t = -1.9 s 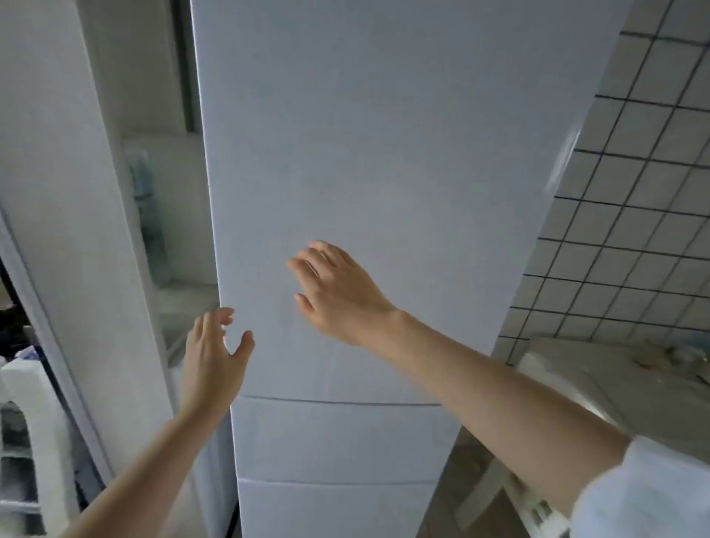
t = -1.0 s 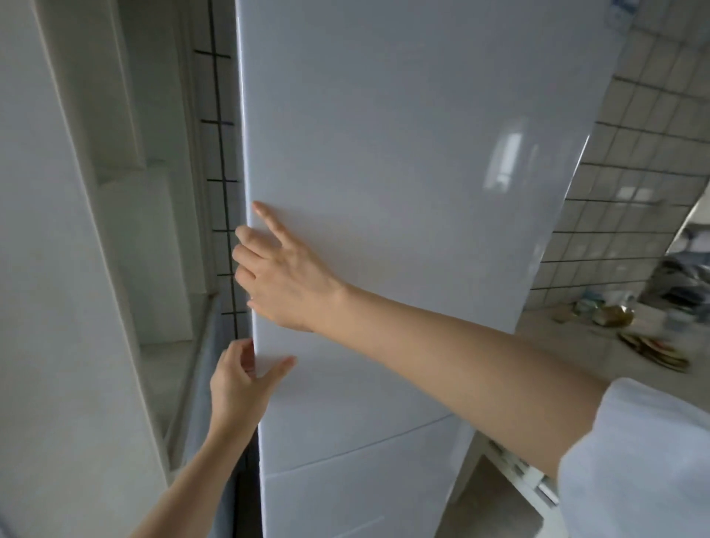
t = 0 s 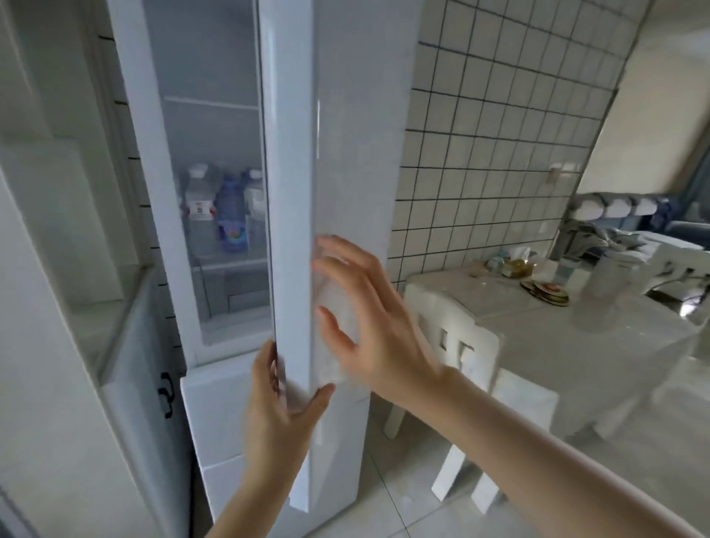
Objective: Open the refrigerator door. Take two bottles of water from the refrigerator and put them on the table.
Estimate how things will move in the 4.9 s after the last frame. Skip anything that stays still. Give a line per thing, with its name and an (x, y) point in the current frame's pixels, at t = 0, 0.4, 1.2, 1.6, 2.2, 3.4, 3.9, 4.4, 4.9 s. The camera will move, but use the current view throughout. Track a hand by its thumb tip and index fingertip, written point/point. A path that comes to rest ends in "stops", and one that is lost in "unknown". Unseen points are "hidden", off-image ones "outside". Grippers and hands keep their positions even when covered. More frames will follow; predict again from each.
white refrigerator door: (327, 211) (430, 227) (454, 205) (436, 207) (442, 215) stops
left hand: (334, 390)/(286, 338) (517, 413)/(465, 345) (587, 337)/(606, 304) (582, 335)/(607, 292) (521, 327)/(531, 299) (276, 239)/(271, 225) (285, 190)/(282, 170) (290, 195)/(287, 171) (300, 205)/(276, 180)
right hand: (327, 298)/(321, 251) (536, 298)/(572, 248) (659, 250)/(660, 233) (649, 245)/(652, 230) (607, 293)/(605, 262) (312, 222)/(315, 213) (302, 206)/(319, 198) (292, 212)/(306, 214) (301, 221)/(319, 210)

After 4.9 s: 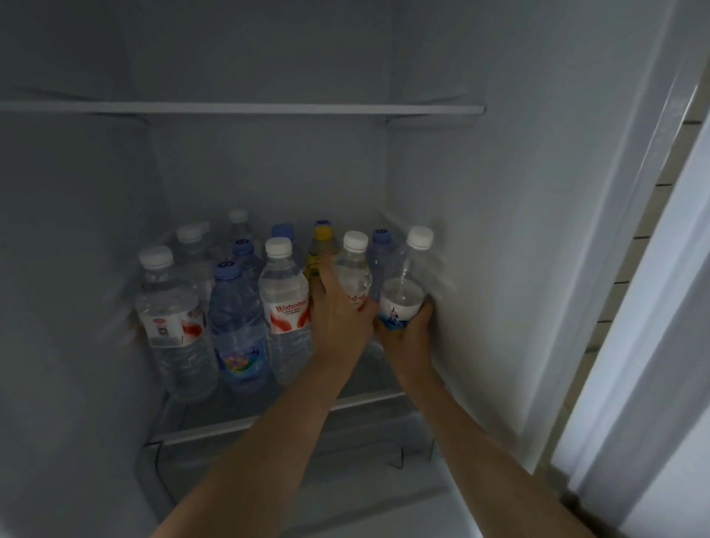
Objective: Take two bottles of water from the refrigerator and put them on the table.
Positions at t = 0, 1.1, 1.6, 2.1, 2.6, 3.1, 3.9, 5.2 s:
clear water bottle with red and white label: (353, 291) (305, 490) outside hidden hidden hidden outside outside
clear bottle with blue and white label: (403, 296) (464, 511) hidden hidden hidden hidden hidden outside
left hand: (371, 298)/(325, 251) (348, 522)/(265, 414) unknown
right hand: (372, 323)/(408, 299) outside/(489, 504) unknown

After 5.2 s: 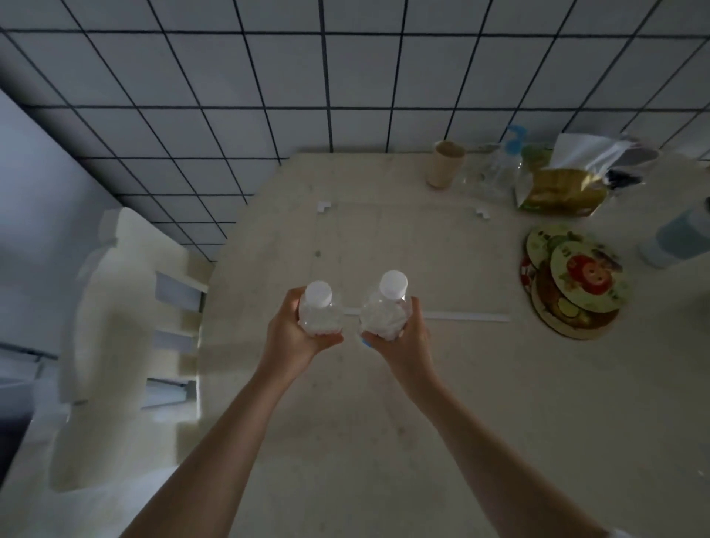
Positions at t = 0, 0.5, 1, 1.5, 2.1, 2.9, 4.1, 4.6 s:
left hand: (345, 340)/(317, 300) (345, 338)/(315, 303) (307, 373)/(303, 344) outside outside unknown
right hand: (363, 336)/(393, 302) (354, 343)/(383, 307) (395, 374)/(410, 346) outside outside unknown

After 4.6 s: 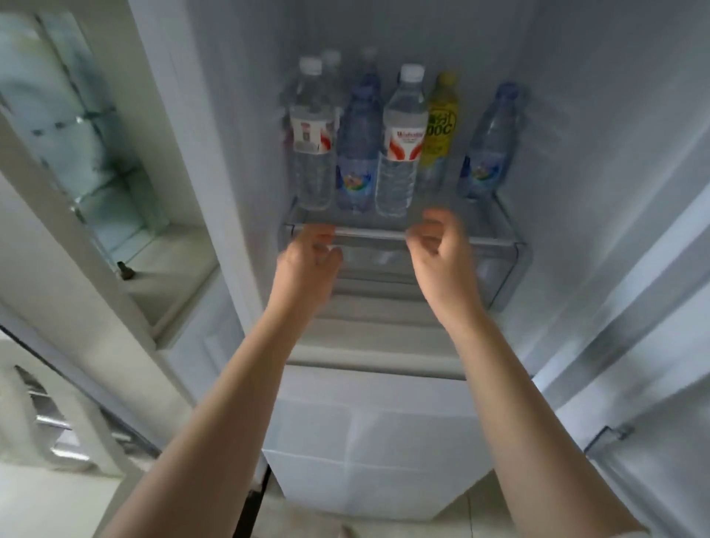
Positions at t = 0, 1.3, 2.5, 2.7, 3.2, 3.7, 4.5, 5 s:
blue-tinted water bottle: (357, 152) (368, 148) (350, 177) (330, 250) (349, 525) outside hidden hidden
clear water bottle with red and white label: (402, 143) (414, 146) (442, 195) (431, 274) outside hidden hidden hidden
left hand: (332, 251)/(332, 233) (385, 186)/(341, 155) (378, 217)/(338, 193) (358, 300)/(315, 270) outside/(331, 512) outside unknown
right hand: (410, 230)/(421, 213) (389, 176)/(416, 149) (406, 230)/(449, 200) (384, 305)/(444, 277) outside unknown

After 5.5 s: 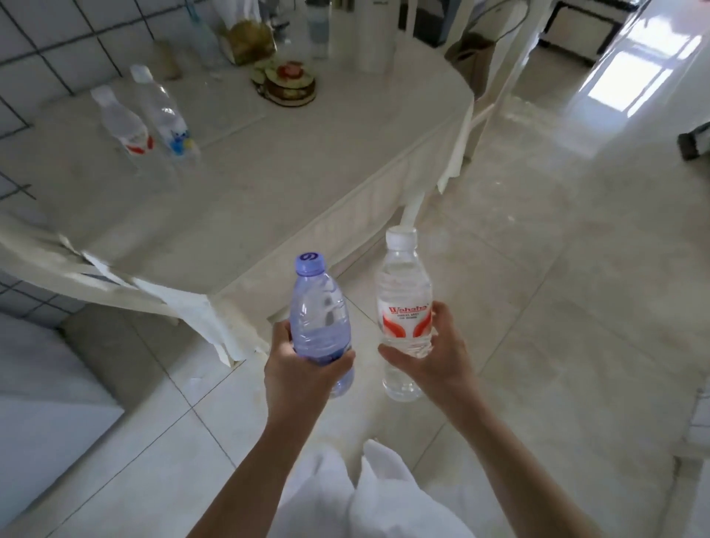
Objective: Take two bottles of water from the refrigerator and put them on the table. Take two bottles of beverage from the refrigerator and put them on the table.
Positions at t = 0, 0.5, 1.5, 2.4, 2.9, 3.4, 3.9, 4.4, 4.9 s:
blue-tinted water bottle: (321, 322) (243, 216) (215, 116) (208, 129) stops
clear water bottle with red and white label: (405, 314) (312, 190) (246, 70) (234, 88) (233, 88) (233, 88) (233, 88) (233, 88) hidden
left hand: (352, 356)/(307, 325) (275, 231)/(236, 221) (234, 112)/(217, 122) (226, 125)/(202, 127) (223, 123)/(203, 125) (235, 135)/(230, 142) (281, 232)/(281, 225) (331, 369)/(329, 360) outside
right hand: (379, 351)/(414, 309) (300, 225)/(320, 192) (247, 102)/(252, 75) (233, 113)/(233, 84) (244, 118)/(245, 102) (277, 124)/(274, 122) (314, 200)/(308, 195) (340, 307)/(326, 304) (334, 485)/(308, 486)

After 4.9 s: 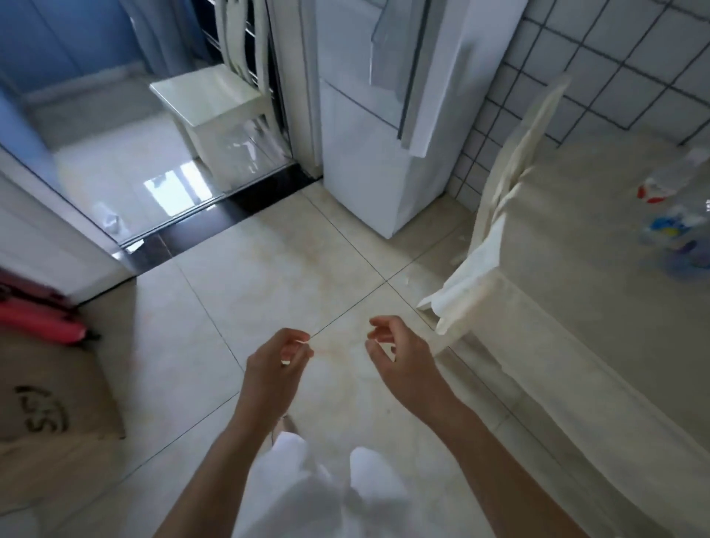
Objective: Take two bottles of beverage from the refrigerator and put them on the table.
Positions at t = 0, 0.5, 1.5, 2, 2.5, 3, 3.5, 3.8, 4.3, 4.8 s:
left hand: (304, 351)/(310, 345) (190, 226)/(194, 218) outside outside outside outside outside outside outside outside
right hand: (368, 339)/(369, 321) (247, 213)/(254, 204) outside outside outside outside outside outside outside outside

